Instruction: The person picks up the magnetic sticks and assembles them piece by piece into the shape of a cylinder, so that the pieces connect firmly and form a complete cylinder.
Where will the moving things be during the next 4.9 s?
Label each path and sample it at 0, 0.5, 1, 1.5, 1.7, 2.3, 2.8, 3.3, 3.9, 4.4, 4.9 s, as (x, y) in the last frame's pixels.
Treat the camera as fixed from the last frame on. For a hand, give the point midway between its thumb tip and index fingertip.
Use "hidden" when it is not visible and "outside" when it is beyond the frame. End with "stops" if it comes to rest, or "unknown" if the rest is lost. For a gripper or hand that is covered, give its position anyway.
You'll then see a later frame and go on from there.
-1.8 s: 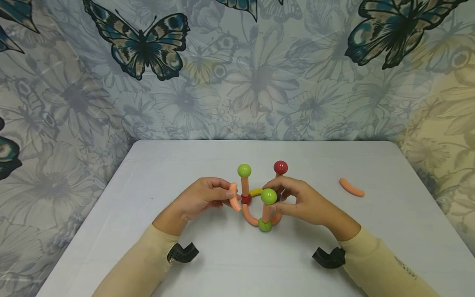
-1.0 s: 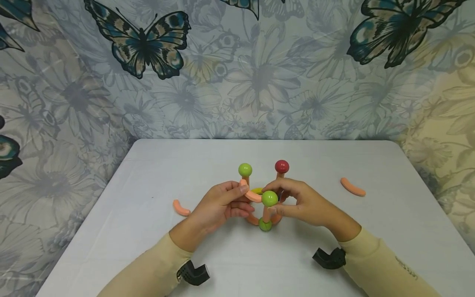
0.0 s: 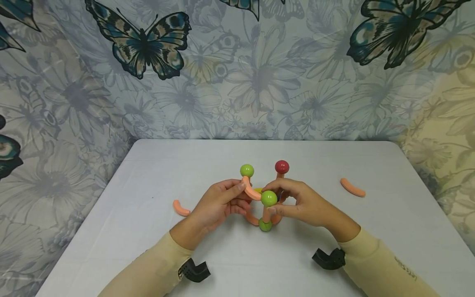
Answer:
curved peach magnetic stick: (180, 210) (180, 210) (180, 210) (180, 210) (180, 210) (180, 210) (182, 211) (192, 195) (194, 201) (208, 194) (218, 182)
left hand: (255, 189) (253, 187) (253, 189) (246, 183) (232, 171) (186, 159) (198, 206) (201, 196) (202, 191) (211, 196) (216, 187)
right hand: (273, 203) (273, 202) (273, 202) (274, 203) (274, 202) (276, 202) (276, 202) (275, 202) (276, 201) (282, 195) (298, 184)

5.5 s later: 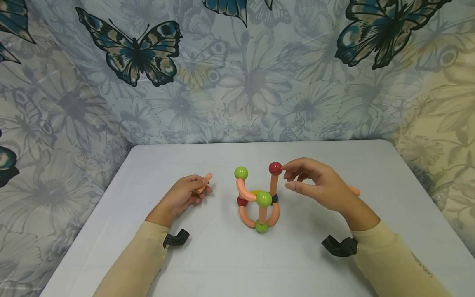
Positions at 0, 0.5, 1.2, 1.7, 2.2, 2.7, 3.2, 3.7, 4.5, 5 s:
curved peach magnetic stick: (205, 182) (208, 181) (234, 149) (250, 153) (252, 161) stops
curved peach magnetic stick: (355, 191) (355, 191) (355, 191) (355, 191) (355, 191) (355, 191) (355, 191) (355, 191) (348, 188) (345, 187)
left hand: (214, 183) (214, 181) (244, 149) (261, 154) (266, 159) (266, 163) (258, 162) (243, 188) (246, 200) (246, 201)
right hand: (293, 179) (289, 168) (283, 172) (283, 171) (281, 171) (281, 170) (284, 169) (298, 163) (352, 172) (350, 181)

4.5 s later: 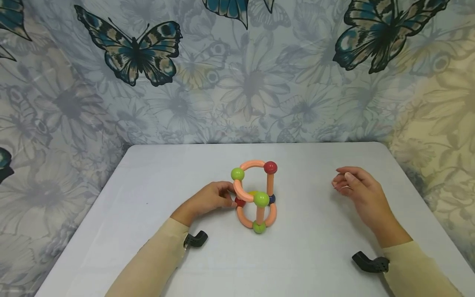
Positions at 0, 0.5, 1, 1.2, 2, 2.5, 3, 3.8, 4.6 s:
curved peach magnetic stick: (342, 188) (342, 188) (338, 187) (337, 183) (331, 186) (327, 188) (317, 190) (306, 189) (309, 187)
left hand: (244, 201) (244, 201) (245, 201) (245, 201) (237, 189) (236, 189) (242, 208) (252, 181) (260, 186)
right hand: (348, 174) (346, 182) (348, 182) (346, 181) (338, 182) (335, 184) (324, 183) (311, 183) (317, 178)

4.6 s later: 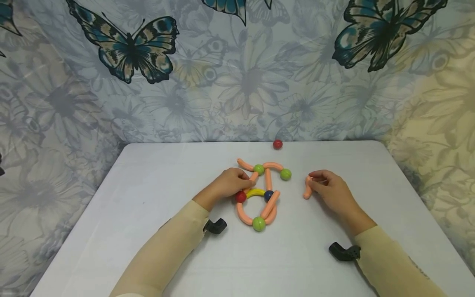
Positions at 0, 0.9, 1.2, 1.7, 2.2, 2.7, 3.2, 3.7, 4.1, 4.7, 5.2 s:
curved peach magnetic stick: (274, 165) (274, 164) (274, 163) (273, 171) (264, 176) (242, 190) (235, 197) stops
curved peach magnetic stick: (245, 165) (245, 165) (249, 164) (251, 170) (254, 178) (238, 181) (239, 187) (242, 185) (243, 186) stops
magnetic stick-and-ball cylinder frame: (258, 196) (258, 196) (258, 196) (256, 198) (253, 201) (248, 204) stops
left hand: (258, 185) (260, 182) (259, 179) (259, 180) (250, 186) (241, 197) (246, 199) (246, 200) (248, 198) (246, 203) (244, 204)
right hand: (315, 177) (286, 167) (286, 166) (282, 177) (274, 182) (255, 202) (248, 212) (250, 212) (252, 214) (253, 214) (278, 174)

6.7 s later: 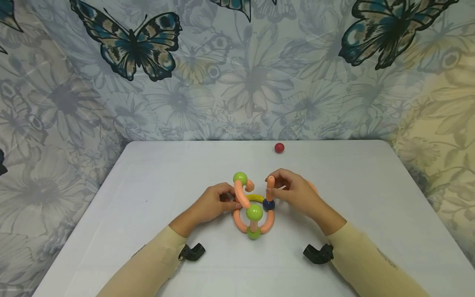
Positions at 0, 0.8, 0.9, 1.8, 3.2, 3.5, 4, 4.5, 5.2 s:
curved peach magnetic stick: (250, 186) (250, 186) (250, 186) (250, 186) (250, 186) (255, 187) (258, 185) (259, 180) (260, 172)
red magnetic ball: (279, 148) (279, 148) (279, 148) (280, 148) (275, 186) stops
left hand: (247, 203) (247, 202) (247, 201) (244, 198) (261, 175) (260, 187) (261, 187) (263, 187) (261, 177)
right hand: (274, 187) (284, 173) (287, 162) (282, 148) (278, 189) stops

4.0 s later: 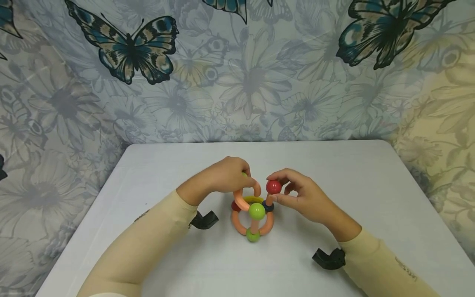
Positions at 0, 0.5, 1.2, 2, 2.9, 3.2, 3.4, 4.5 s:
curved peach magnetic stick: (256, 187) (257, 182) (258, 174) (257, 176) (253, 175) stops
left hand: (259, 189) (262, 189) (259, 179) (259, 175) (267, 214) (261, 219) stops

